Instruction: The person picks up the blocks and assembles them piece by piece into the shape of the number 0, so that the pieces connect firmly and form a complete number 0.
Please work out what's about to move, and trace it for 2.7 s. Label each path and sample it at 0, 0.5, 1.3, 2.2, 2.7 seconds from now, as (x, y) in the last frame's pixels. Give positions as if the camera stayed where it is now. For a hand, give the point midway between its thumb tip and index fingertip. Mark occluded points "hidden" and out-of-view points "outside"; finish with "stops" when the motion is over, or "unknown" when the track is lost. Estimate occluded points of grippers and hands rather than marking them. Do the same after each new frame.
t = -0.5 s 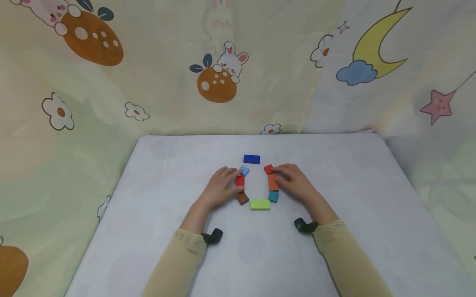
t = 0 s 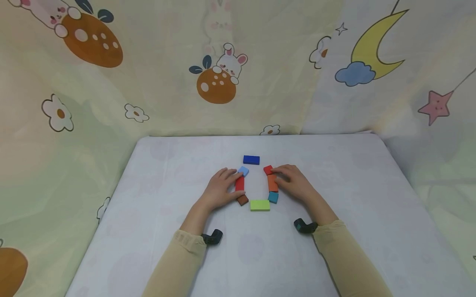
right hand: (275, 176) (275, 175) (264, 156) (257, 160) (260, 164)

